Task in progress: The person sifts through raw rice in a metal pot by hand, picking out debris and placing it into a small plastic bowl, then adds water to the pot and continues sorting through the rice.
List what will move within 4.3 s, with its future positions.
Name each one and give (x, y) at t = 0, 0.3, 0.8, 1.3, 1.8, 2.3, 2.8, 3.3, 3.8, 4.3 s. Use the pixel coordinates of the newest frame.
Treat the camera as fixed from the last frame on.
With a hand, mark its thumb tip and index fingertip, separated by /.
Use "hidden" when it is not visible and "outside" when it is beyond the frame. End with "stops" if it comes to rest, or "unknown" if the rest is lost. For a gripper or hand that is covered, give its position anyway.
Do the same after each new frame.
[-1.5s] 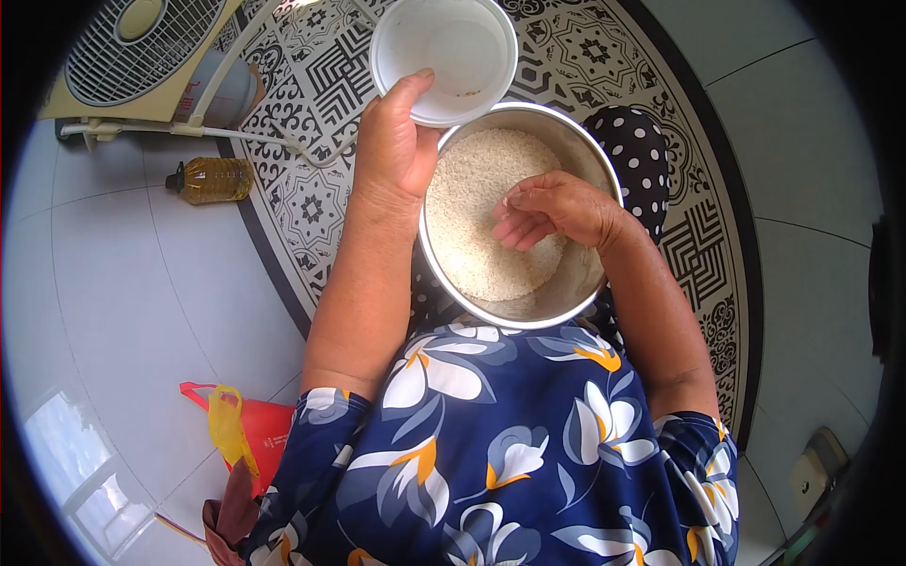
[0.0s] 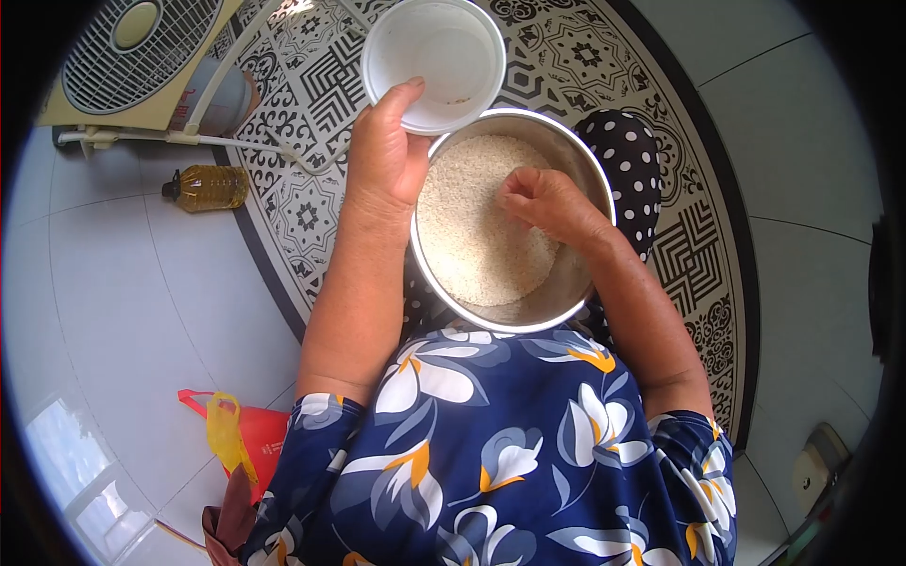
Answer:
right hand: (506, 203)/(499, 199) (508, 193)/(493, 169) (489, 195)/(489, 174) (502, 176)/(498, 189) (517, 168)/(490, 188) (521, 168)/(488, 179) (533, 141)/(488, 167) (531, 144)/(492, 179) (529, 152)/(519, 155) (566, 177)/(565, 159)

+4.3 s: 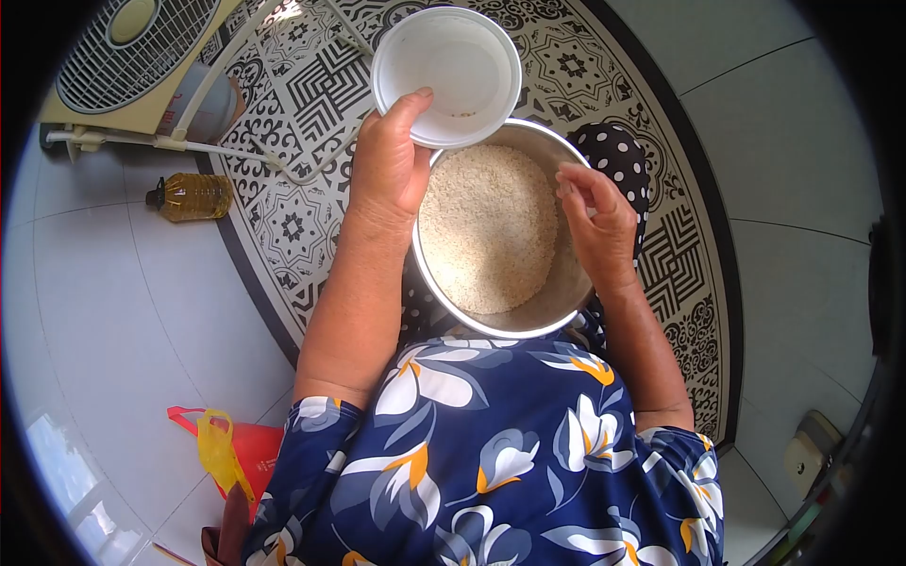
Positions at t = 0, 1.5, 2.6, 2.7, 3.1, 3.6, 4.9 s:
small white bowl with blue pattern: (446, 76) (344, 123) (393, 96) (398, 59) (451, 17) (429, 22) (411, 23)
metal pot of rice: (507, 229) (504, 222) (498, 206) (498, 207) (502, 205) (494, 201) (494, 201)
left hand: (429, 90)/(429, 79) (345, 142)/(336, 122) (353, 104)/(363, 92) (363, 67)/(371, 58) (428, 22)/(431, 19) (402, 25)/(407, 17) (386, 33)/(387, 22)
right hand: (566, 188)/(565, 171) (618, 232)/(618, 186) (603, 191)/(598, 155) (601, 188)/(597, 157) (598, 191)/(604, 160) (520, 188)/(527, 143) (522, 174)/(512, 146)

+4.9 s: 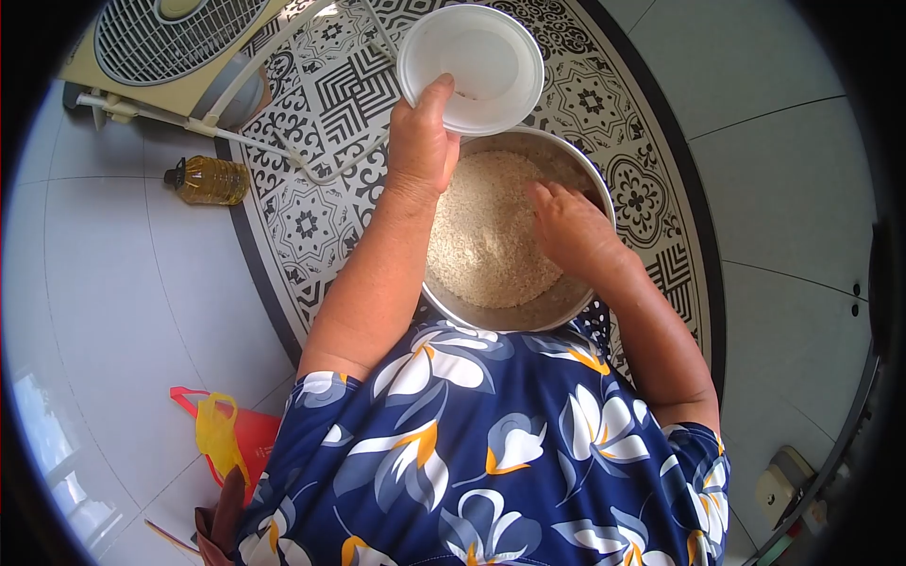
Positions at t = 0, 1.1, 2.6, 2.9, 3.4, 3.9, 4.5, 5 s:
small white bowl with blue pattern: (470, 69) (461, 71) (448, 71) (446, 71) (441, 70) (427, 67) (436, 67) (439, 68)
left hand: (450, 78)/(446, 62) (448, 82)/(441, 61) (436, 82)/(435, 65) (434, 83)/(436, 68) (431, 83)/(430, 64) (423, 80)/(429, 65) (434, 83)/(433, 65) (431, 82)/(433, 67)
right hand: (542, 214)/(535, 187) (539, 181)/(525, 168) (500, 265)/(490, 258) (511, 233)/(504, 224) (524, 209)/(514, 186) (503, 278)/(484, 257) (511, 277)/(506, 266) unknown

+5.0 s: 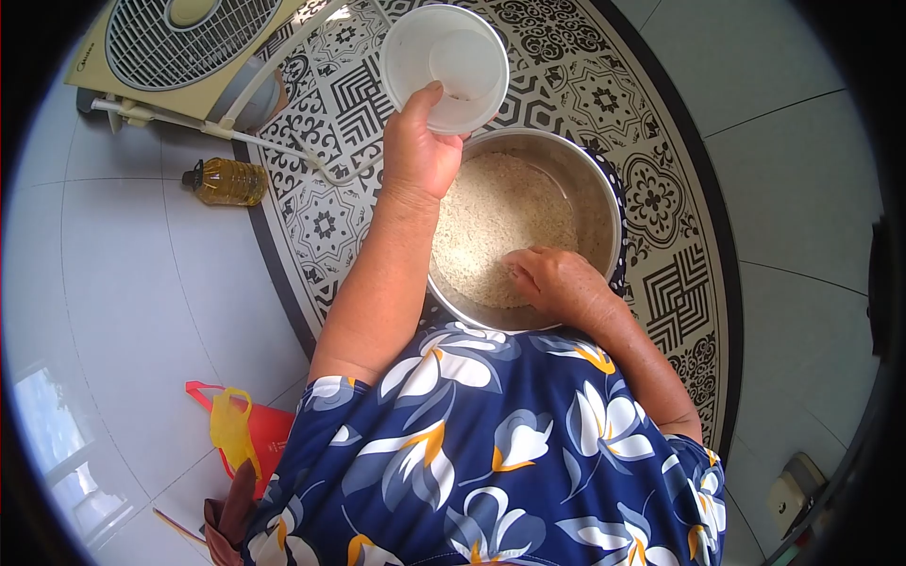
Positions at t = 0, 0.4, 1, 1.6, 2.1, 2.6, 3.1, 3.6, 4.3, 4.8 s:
small white bowl with blue pattern: (444, 69) (450, 70) (458, 73) (509, 109) (559, 176) (574, 181) (662, 195) (692, 291) (714, 364) (719, 324)
left hand: (436, 83)/(439, 68) (436, 85)/(440, 67) (442, 86)/(441, 65) (455, 86)/(482, 78) (525, 129)/(537, 136) (487, 131)/(455, 86) (436, 194)/(432, 168) (452, 170)/(446, 139) (469, 180)/(485, 147) (450, 251)/(455, 205)

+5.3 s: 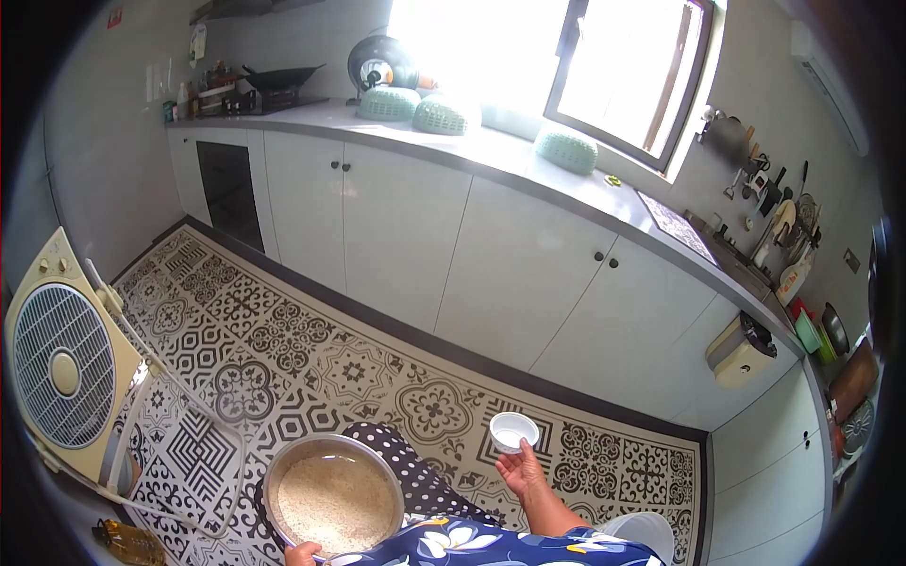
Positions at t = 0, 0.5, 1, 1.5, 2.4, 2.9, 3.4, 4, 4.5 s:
small white bowl with blue pattern: (514, 433) (509, 434) (510, 434) (507, 433) (438, 411) (424, 422) (419, 431) stops
metal pot of rice: (333, 497) (332, 499) (335, 499) (335, 502) (334, 499) (305, 483) stops
left hand: (316, 547)/(319, 544) (311, 550)/(318, 545) (316, 554)/(323, 552) (322, 559)/(323, 557) (289, 525)/(256, 502) (285, 557)/(275, 513) outside outside outside
right hand: (524, 439)/(512, 445) (519, 440)/(508, 446) (522, 441)/(508, 447) (520, 439)/(506, 447) (456, 428)/(447, 423) (439, 445)/(437, 428) (434, 449)/(432, 436) stops

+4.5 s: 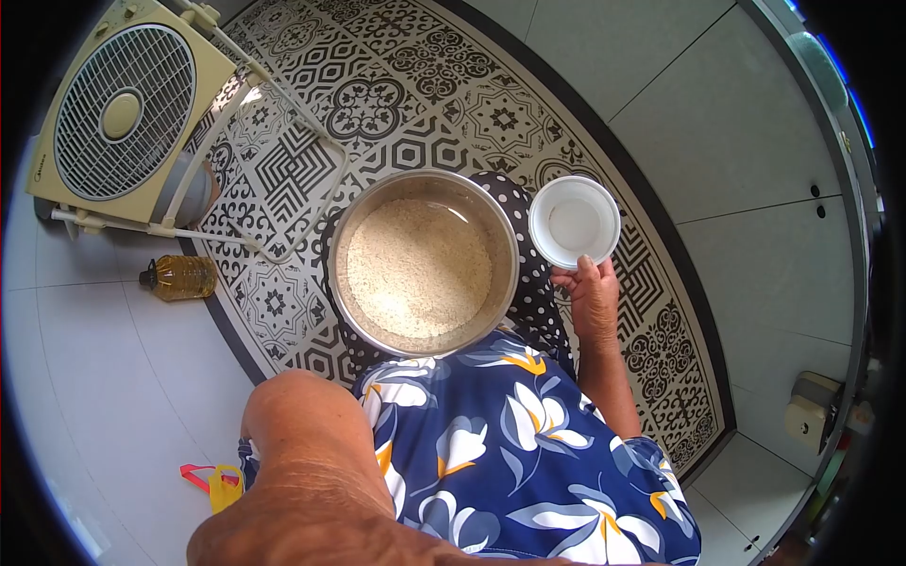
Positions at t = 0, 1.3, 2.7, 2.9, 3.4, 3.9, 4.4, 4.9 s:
small white bowl with blue pattern: (573, 224) (687, 316) (637, 504) (676, 465) (665, 264) (434, 234) (412, 244) (404, 276)
left hand: outside (396, 194)/(390, 160) (407, 192)/(408, 158) (409, 189)/(407, 157) (386, 161)/(391, 148) (373, 152)/(377, 146) stops
right hand: (584, 254)/(580, 242) (687, 341)/(673, 333) (671, 479)/(664, 495) (683, 475)/(668, 487) (684, 299)/(663, 282) (458, 270)/(471, 211) (439, 259)/(446, 228) (430, 278)/(437, 276)

